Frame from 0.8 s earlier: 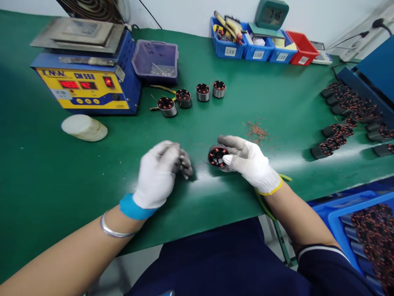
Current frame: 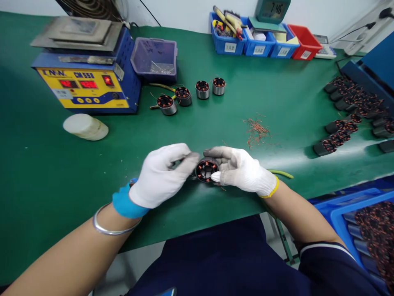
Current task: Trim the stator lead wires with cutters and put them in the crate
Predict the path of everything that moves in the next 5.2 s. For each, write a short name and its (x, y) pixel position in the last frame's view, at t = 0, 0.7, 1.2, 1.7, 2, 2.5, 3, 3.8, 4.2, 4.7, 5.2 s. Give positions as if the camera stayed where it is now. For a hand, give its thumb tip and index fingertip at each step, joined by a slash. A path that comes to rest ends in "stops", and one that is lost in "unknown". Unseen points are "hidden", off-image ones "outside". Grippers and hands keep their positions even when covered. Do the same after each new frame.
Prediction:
green-handled wire cutters: (276, 173) (276, 173) (276, 173) (276, 173) (276, 173) (276, 173) (260, 182) (236, 160) (225, 157) (229, 151) (222, 147)
copper-wound metal stator: (207, 171) (208, 164) (205, 175) (201, 176) (201, 177) (203, 178) (202, 177) stops
left hand: (192, 152)/(183, 165) (183, 140)/(183, 146) (210, 170)/(206, 166) (193, 140)/(191, 146) (197, 162)/(196, 162) (200, 166)/(196, 167) (206, 165)/(200, 138) (208, 165)/(204, 142) (208, 164)/(204, 142) (206, 165)/(201, 140) (202, 165)/(197, 136)
right hand: (211, 180)/(204, 154) (208, 173)/(208, 151) (205, 188)/(205, 164) (201, 191)/(202, 168) (201, 192)/(202, 168) (223, 205)/(223, 155) (269, 205)/(274, 169) (247, 168)/(239, 143) (238, 163)/(228, 142) (237, 157)/(229, 138) (233, 154)/(223, 133)

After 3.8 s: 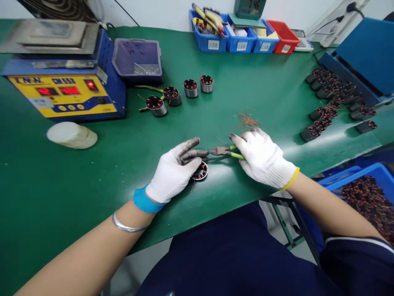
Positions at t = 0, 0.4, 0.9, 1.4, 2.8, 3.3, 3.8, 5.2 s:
green-handled wire cutters: (231, 152) (221, 151) (224, 145) (217, 142) (257, 161) (257, 161) (268, 160) (282, 154)
copper-wound metal stator: (199, 171) (200, 172) (201, 171) (200, 170) (193, 172) (309, 140) stops
copper-wound metal stator: (206, 83) (206, 83) (206, 83) (206, 83) (206, 83) (206, 83) (210, 85) (196, 175)
left hand: (205, 159)/(199, 139) (205, 159)/(199, 139) (204, 160)/(196, 137) (200, 160)/(192, 134) (173, 146)/(168, 124) (228, 153)/(212, 127) (218, 92)/(207, 78) (204, 178)/(183, 142)
right hand: (242, 159)/(232, 137) (234, 156)/(223, 137) (232, 150)/(222, 133) (228, 147)/(217, 129) (199, 186)/(197, 174) (304, 143)/(306, 141) (272, 177)/(270, 167) (205, 159)/(205, 161)

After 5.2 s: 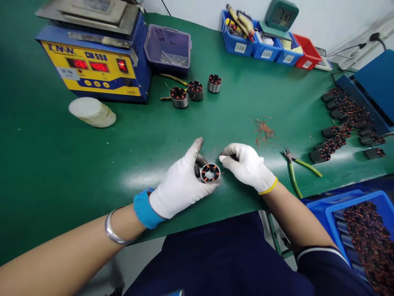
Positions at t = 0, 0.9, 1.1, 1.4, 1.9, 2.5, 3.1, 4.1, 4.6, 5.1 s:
copper-wound metal stator: (210, 173) (206, 173) (205, 172) (204, 175) (209, 177) (212, 174) (202, 189) (220, 182) (215, 196) (214, 194)
left hand: (218, 178)/(201, 138) (212, 183)/(204, 140) (211, 183)/(206, 146) (215, 177)/(219, 169) (212, 175)/(217, 174) (214, 174)/(215, 173) (209, 196)/(225, 153) (213, 202)/(218, 187) (217, 199)/(227, 182) (223, 195)/(223, 192)
right hand: (220, 158)/(219, 161) (214, 189)/(211, 157) (217, 176)/(214, 168) (221, 176)/(216, 174) (240, 177)/(233, 176) (214, 179)/(220, 180) (210, 194)/(213, 200) (232, 193)/(230, 195) (232, 198)/(230, 200) (226, 202)/(229, 204)

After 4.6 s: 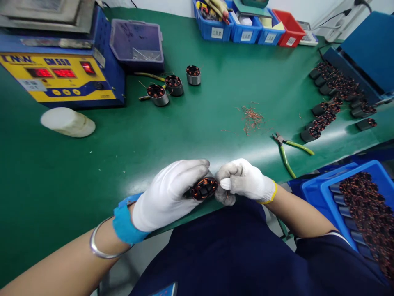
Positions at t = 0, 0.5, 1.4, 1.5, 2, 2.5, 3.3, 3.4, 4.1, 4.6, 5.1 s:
green-handled wire cutters: (288, 149) (288, 149) (288, 149) (288, 149) (288, 149) (288, 149) (285, 149) (285, 151) (283, 147) (226, 160) (232, 159)
copper-wound metal stator: (204, 186) (203, 185) (199, 183) (204, 177) (204, 175) (199, 164) (192, 153) (193, 147) (195, 141) (195, 140) (192, 149)
left hand: (207, 190)/(213, 171) (211, 184)/(214, 182) (201, 184)/(207, 159) (203, 193)/(205, 152) (207, 182)/(205, 178) (202, 167)/(199, 164) (201, 152)/(198, 151) (200, 147)/(197, 149) (206, 141)/(202, 146) (208, 142)/(208, 144) (205, 158)/(194, 139)
right hand: (218, 185)/(220, 188) (213, 190)/(220, 192) (211, 186)/(217, 187) (212, 183)/(217, 186) (216, 176)/(218, 174) (215, 168)/(207, 160) (285, 171)/(296, 141) (286, 172)/(293, 143) (268, 165)/(270, 136) (222, 174)/(213, 158) (228, 169)/(222, 158)

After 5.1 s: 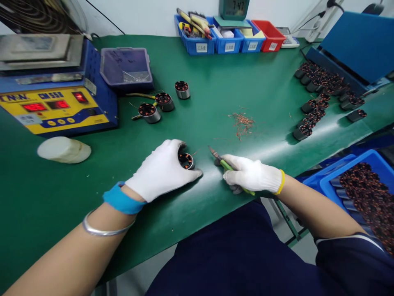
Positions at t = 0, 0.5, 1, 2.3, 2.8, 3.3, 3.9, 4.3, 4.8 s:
green-handled wire cutters: (227, 167) (277, 154) stops
copper-wound metal stator: (186, 161) (204, 167) (205, 159) (214, 142) (213, 141) (209, 151) (212, 144) (205, 157) (205, 170)
left hand: (200, 168)/(187, 151) (210, 170)/(208, 153) (213, 166)/(193, 169) (170, 133)/(174, 143) (160, 124)/(164, 144) unknown
right hand: (223, 177)/(217, 167) (241, 167)/(248, 133) (208, 159)/(203, 145) (214, 141)/(213, 129) (213, 142)/(212, 131) (210, 151)/(207, 138) (209, 146)/(210, 137) (207, 179)/(200, 152) (205, 183)/(205, 163)

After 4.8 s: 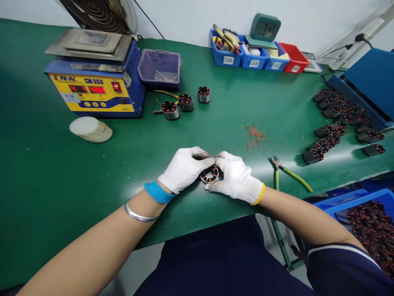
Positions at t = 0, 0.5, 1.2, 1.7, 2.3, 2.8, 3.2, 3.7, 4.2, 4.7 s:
green-handled wire cutters: (283, 172) (283, 172) (283, 172) (283, 172) (283, 172) (283, 172) (283, 172) (283, 172) (285, 171) (237, 158)
left hand: (218, 160)/(213, 161) (209, 159)/(201, 138) (207, 164)/(198, 139) (204, 144)/(193, 129) (213, 172)/(198, 138) (203, 148)/(200, 151) (217, 161)/(205, 140) (214, 167)/(203, 141) (214, 164)/(209, 143) (215, 164)/(210, 142)
right hand: (207, 187)/(211, 167) (245, 194)/(259, 150) (221, 196)/(217, 172) (214, 190)/(212, 172) (225, 155)/(225, 151) (206, 189)/(210, 168) (202, 189)/(212, 170) (242, 191)/(262, 153) (290, 181)/(290, 163) (252, 167)/(240, 145)

